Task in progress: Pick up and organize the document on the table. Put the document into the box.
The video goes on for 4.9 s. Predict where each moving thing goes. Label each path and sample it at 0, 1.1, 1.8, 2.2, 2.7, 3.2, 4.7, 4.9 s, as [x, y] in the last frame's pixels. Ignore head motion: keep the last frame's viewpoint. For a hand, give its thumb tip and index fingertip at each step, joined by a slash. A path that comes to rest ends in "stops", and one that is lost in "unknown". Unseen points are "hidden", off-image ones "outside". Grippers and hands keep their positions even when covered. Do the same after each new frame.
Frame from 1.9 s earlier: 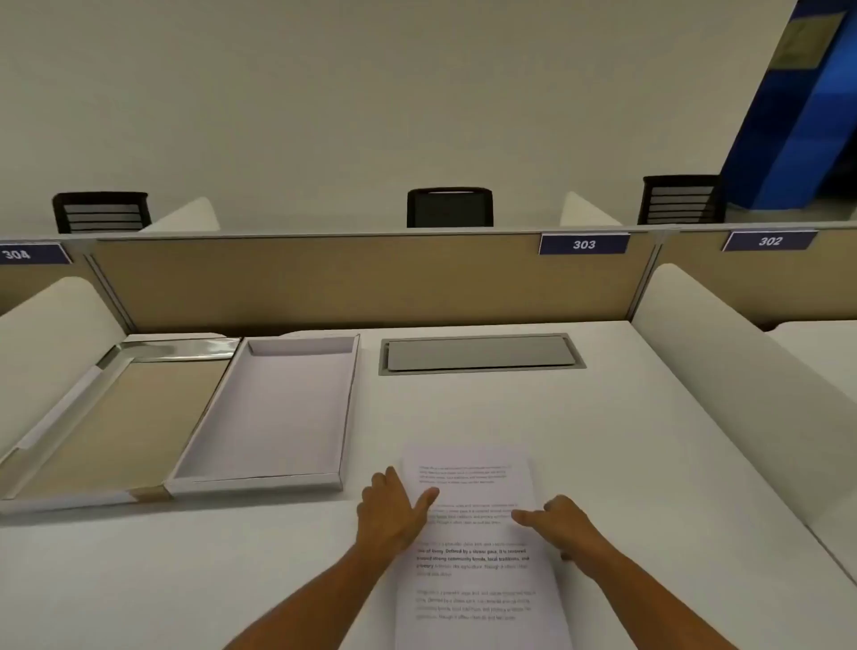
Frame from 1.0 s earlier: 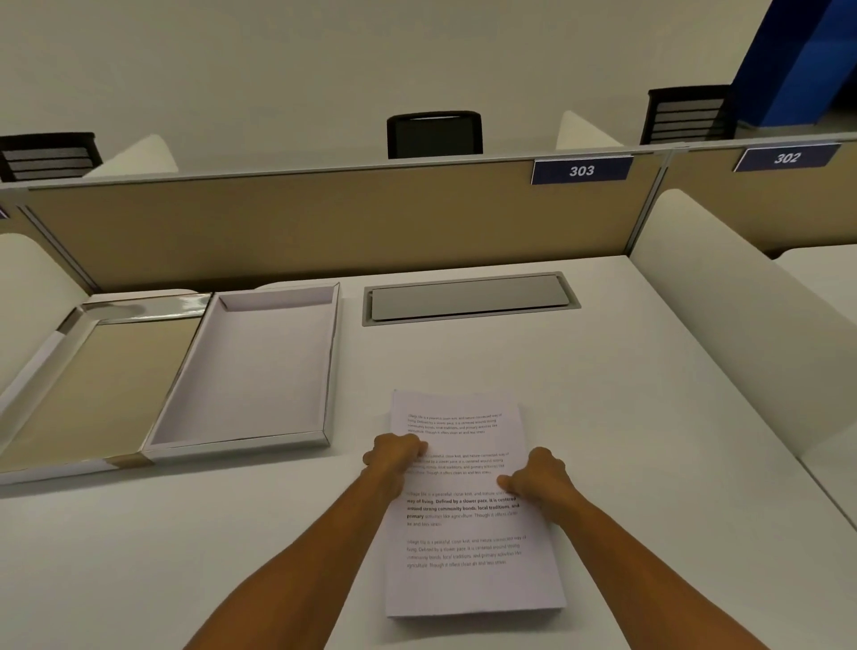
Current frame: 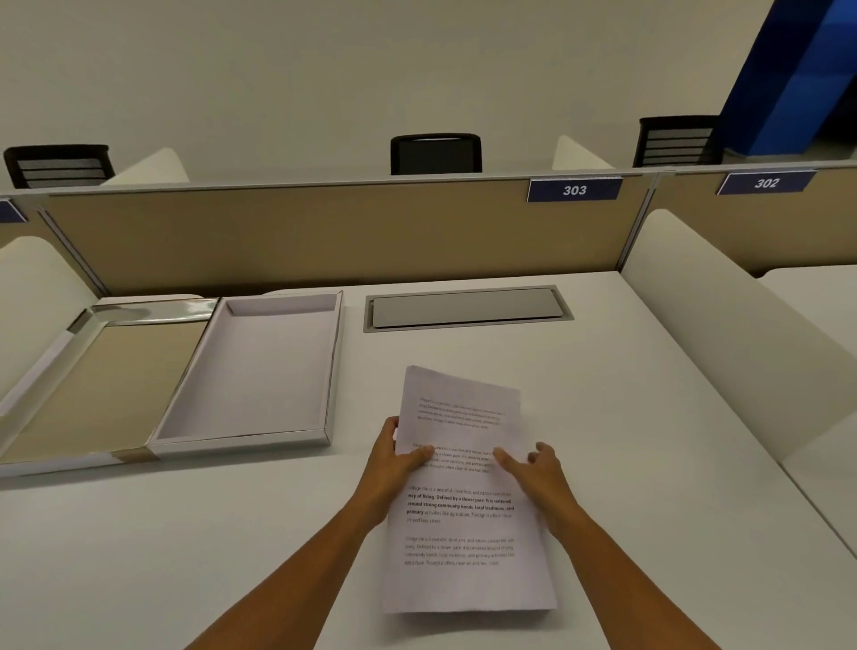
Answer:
stack of printed paper: [465, 480] [458, 432] [453, 423] [456, 422] [454, 414] [451, 426] [264, 348] [263, 346]
left hand: [434, 449]/[415, 424] [413, 438]/[392, 402] [403, 426]/[385, 394] [404, 432]/[385, 400] [398, 428]/[382, 395] [391, 440]/[382, 415] [226, 335]/[217, 337] [229, 336]/[220, 337]
right hand: [497, 449]/[534, 443] [506, 431]/[523, 402] [503, 430]/[510, 397] [508, 428]/[513, 397] [515, 420]/[507, 400] [513, 439]/[503, 414] [308, 328]/[305, 336] [308, 329]/[308, 337]

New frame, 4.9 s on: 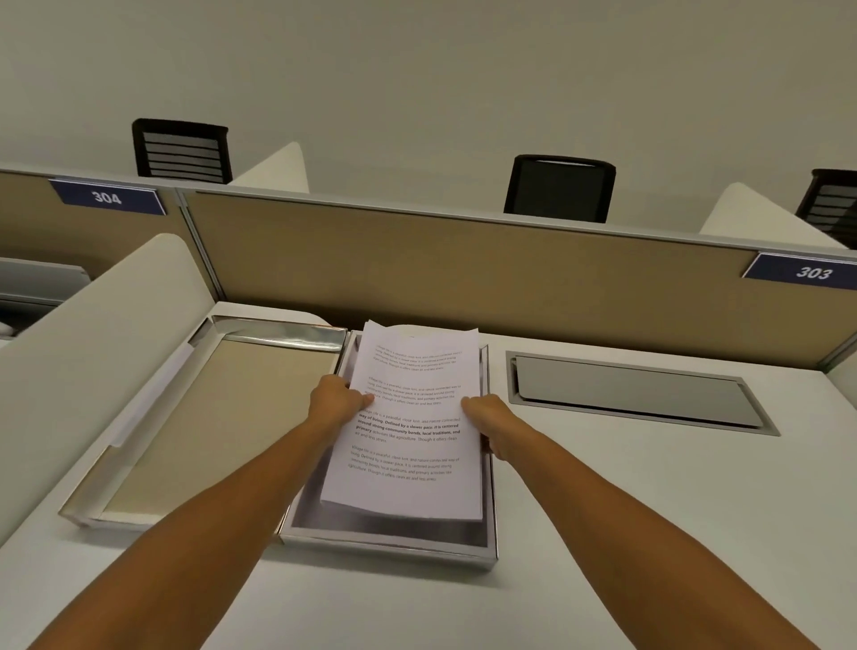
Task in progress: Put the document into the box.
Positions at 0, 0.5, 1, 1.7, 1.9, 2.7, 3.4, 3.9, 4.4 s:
stack of printed paper: [411, 415] [406, 429] stops
left hand: [374, 397]/[361, 394] [371, 412]/[358, 409] [364, 411]/[356, 413] [391, 420]/[372, 384] [392, 493]/[382, 411] [372, 517]/[376, 435] [380, 522]/[377, 436] [377, 398]/[361, 399] [364, 397]/[343, 406]
right hand: [468, 406]/[461, 411] [456, 417]/[452, 424] [455, 423]/[455, 427] [433, 407]/[454, 373] [430, 389]/[438, 369] [396, 382]/[416, 358] [399, 381]/[414, 351] [443, 406]/[461, 395] [439, 449]/[470, 441]

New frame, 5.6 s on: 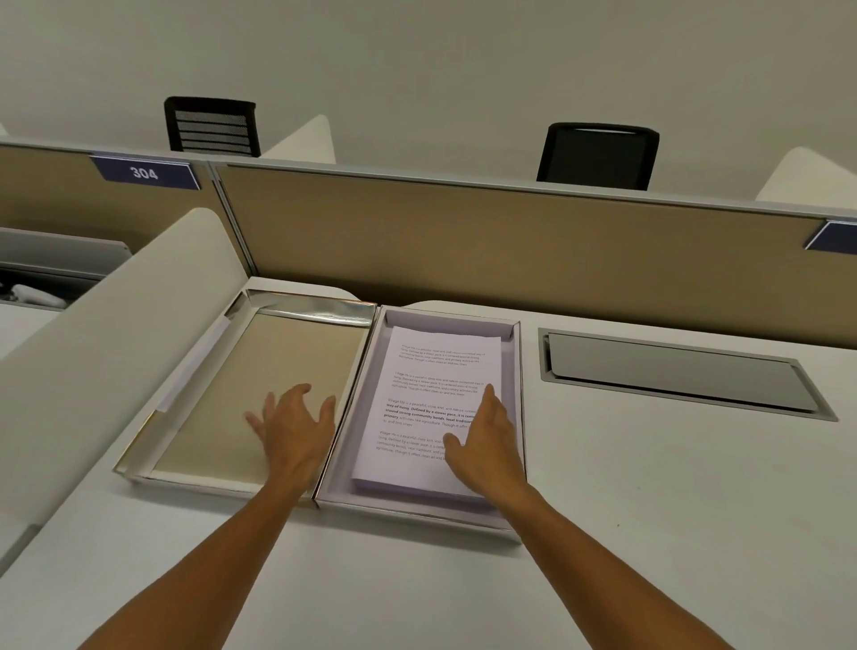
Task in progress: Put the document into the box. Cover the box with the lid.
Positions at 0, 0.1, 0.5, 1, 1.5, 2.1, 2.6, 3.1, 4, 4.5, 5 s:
gold and white box lid: [257, 391] [257, 391] [257, 391] [257, 393] [243, 381] [302, 344] [396, 358] [412, 391] [429, 403] [432, 407] [435, 414]
left hand: [330, 398]/[307, 389] [310, 409]/[281, 400] [263, 463]/[186, 457] [233, 483]/[201, 482] [245, 453]/[185, 445] [307, 440]/[240, 405] [379, 485]/[342, 438] [354, 437]/[319, 414] [348, 423]/[338, 412] [355, 422]/[344, 411] [414, 389]/[388, 354]
right hand: [439, 433]/[478, 384] [430, 435]/[467, 383] [403, 460]/[434, 402] [387, 465]/[415, 403] [369, 455]/[397, 389] [349, 374]/[375, 342] [448, 338]/[432, 351] [492, 392]/[482, 398] [512, 431]/[520, 436] [517, 445]/[524, 459] [465, 402]/[498, 367]

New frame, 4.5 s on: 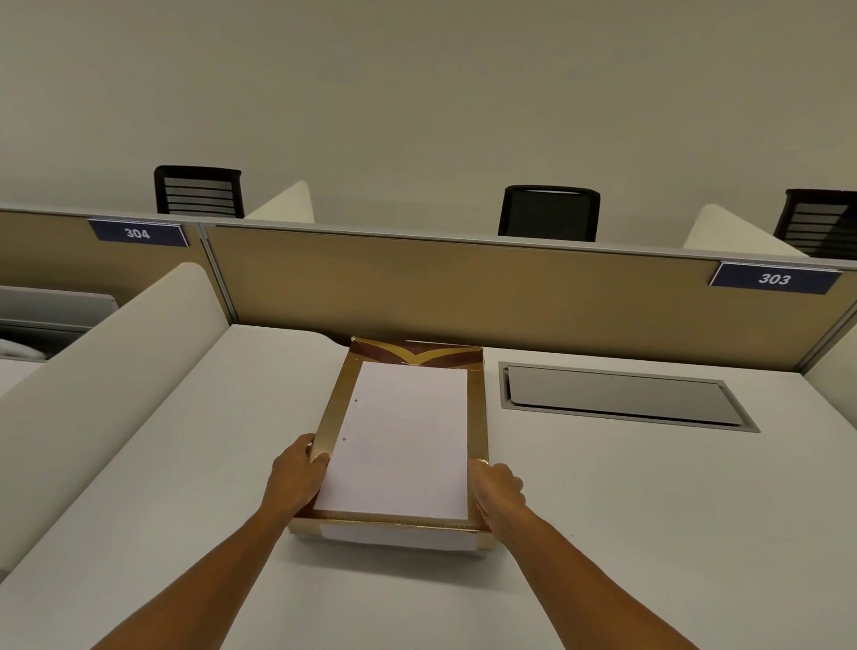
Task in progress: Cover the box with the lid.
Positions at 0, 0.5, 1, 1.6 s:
left hand: [328, 450]/[317, 441] [382, 417]/[359, 387] [384, 421]/[366, 389] [388, 425]/[367, 394]
right hand: [477, 464]/[485, 479] [429, 426]/[458, 395] [421, 431]/[450, 399] [418, 430]/[448, 403]

